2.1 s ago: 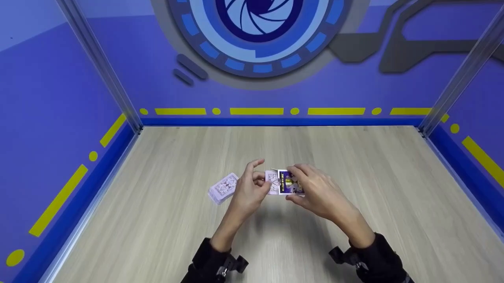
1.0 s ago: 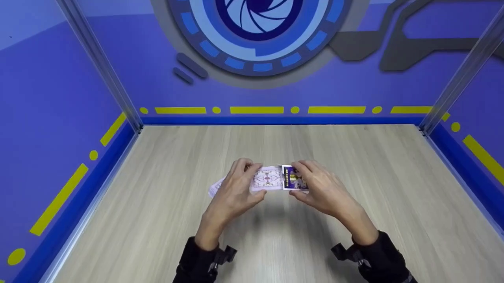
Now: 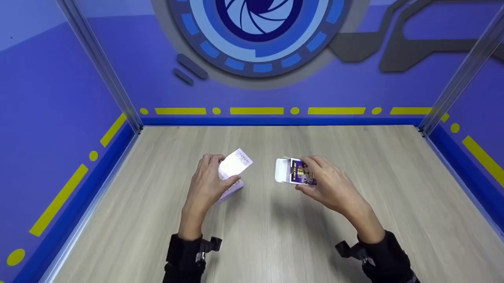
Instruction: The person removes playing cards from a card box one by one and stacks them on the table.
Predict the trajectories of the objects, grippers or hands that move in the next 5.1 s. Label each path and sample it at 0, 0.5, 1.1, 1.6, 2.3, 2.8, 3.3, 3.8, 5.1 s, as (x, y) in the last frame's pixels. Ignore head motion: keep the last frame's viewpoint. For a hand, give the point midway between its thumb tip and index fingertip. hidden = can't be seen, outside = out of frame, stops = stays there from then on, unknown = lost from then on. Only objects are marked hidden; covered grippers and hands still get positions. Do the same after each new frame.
purple card box: (302, 172) (303, 172) (302, 172) (302, 173) (303, 172) (297, 177) (291, 181) (292, 181) (299, 174)
pink-backed playing card: (233, 165) (227, 171) (225, 181) (226, 185) stops
pink-backed playing card: hidden hidden hidden hidden hidden hidden hidden (272, 182) (259, 174)
left hand: (234, 172) (229, 177) (228, 184) (229, 191) (232, 174) (276, 178) (276, 181) (271, 176) (260, 179)
right hand: (301, 177) (302, 177) (301, 177) (301, 177) (302, 177) (295, 182) (289, 187) (290, 186) (299, 180)

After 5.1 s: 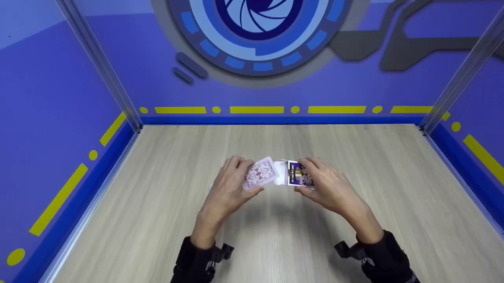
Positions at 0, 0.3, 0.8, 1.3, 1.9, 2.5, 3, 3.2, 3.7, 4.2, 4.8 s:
purple card box: (300, 174) (304, 170) (303, 170) (303, 171) (303, 172) (303, 172) (303, 172) (303, 172) (302, 173) (297, 177) (292, 181)
pink-backed playing card: (259, 173) (243, 163) (229, 168) (226, 173) (227, 179) (227, 184) stops
left hand: (261, 179) (245, 171) (234, 172) (230, 177) (229, 183) (229, 187) (231, 189) (231, 188) (254, 172) (278, 181) (278, 181)
right hand: (299, 179) (303, 176) (302, 177) (302, 177) (302, 177) (301, 177) (302, 177) (302, 177) (301, 178) (297, 181) (290, 186)

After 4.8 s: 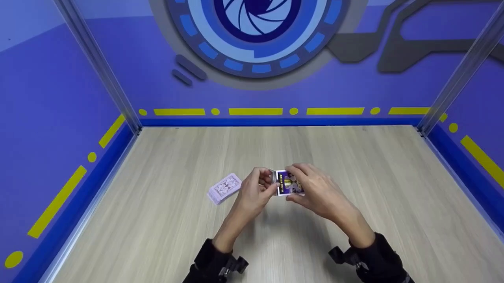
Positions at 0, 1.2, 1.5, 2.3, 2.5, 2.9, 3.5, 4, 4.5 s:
purple card box: (291, 182) (293, 181) (294, 180) (305, 171) stops
pink-backed playing card: hidden (268, 182) (267, 181) (230, 167) (223, 165) (223, 171) (227, 180) (229, 184) (229, 185)
left hand: (277, 183) (273, 187) (269, 186) (233, 171) (226, 169) (225, 176) (231, 182) (232, 187) (233, 188)
right hand: (289, 187) (292, 186) (292, 185) (303, 176) stops

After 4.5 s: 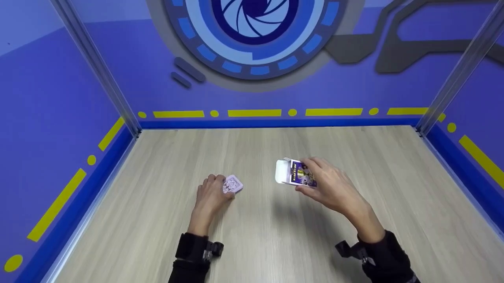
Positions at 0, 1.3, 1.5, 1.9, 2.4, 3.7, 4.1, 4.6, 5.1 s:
purple card box: (302, 173) (289, 182) (288, 184) (290, 184) (290, 183) (303, 172) stops
pink-backed playing card: hidden hidden hidden (266, 184) (261, 183) (218, 168) (222, 175) (224, 181) (225, 185)
left hand: (232, 189) (276, 183) (275, 184) (271, 179) (273, 186) (229, 172) (230, 178) (231, 184) (231, 189)
right hand: (301, 178) (289, 187) (286, 189) (288, 188) (289, 187) (302, 178) stops

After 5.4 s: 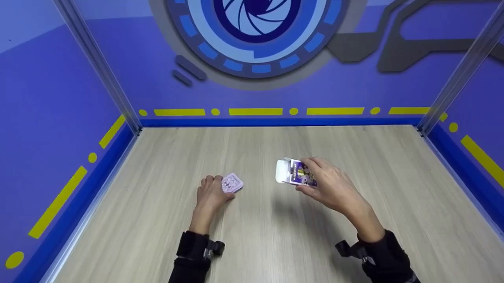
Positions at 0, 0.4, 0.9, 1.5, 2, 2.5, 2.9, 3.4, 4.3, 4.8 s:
purple card box: (302, 172) (302, 172) (303, 172) (293, 179) (288, 184) (292, 181) (292, 181) (295, 179) (310, 168) (309, 169)
pink-backed playing card: hidden hidden hidden hidden hidden (271, 181) (268, 182) (266, 180) (227, 172) (227, 181)
left hand: (231, 190) (230, 190) (243, 171) (275, 181) (274, 183) (270, 175) (274, 186) (267, 185) (229, 178) (229, 186)
right hand: (301, 178) (301, 178) (302, 178) (292, 183) (287, 190) (290, 186) (290, 186) (294, 183) (307, 174) (307, 175)

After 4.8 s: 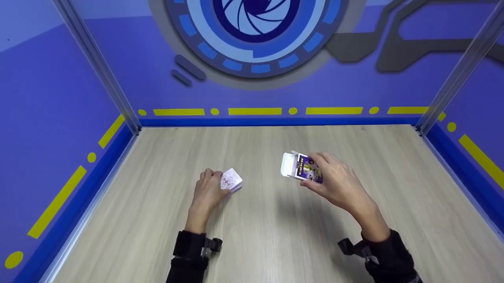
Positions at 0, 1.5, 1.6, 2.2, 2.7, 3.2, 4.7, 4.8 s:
purple card box: (309, 168) (309, 168) (307, 169) (297, 176) (291, 181) (291, 181) (306, 168) (306, 168)
pink-backed playing card: hidden hidden hidden hidden hidden (274, 181) (239, 161) (232, 160)
left hand: (229, 186) (254, 169) (264, 172) (281, 181) (277, 181) (275, 179) (241, 166) (236, 165)
right hand: (307, 174) (307, 175) (306, 175) (296, 181) (290, 185) (291, 186) (304, 174) (304, 174)

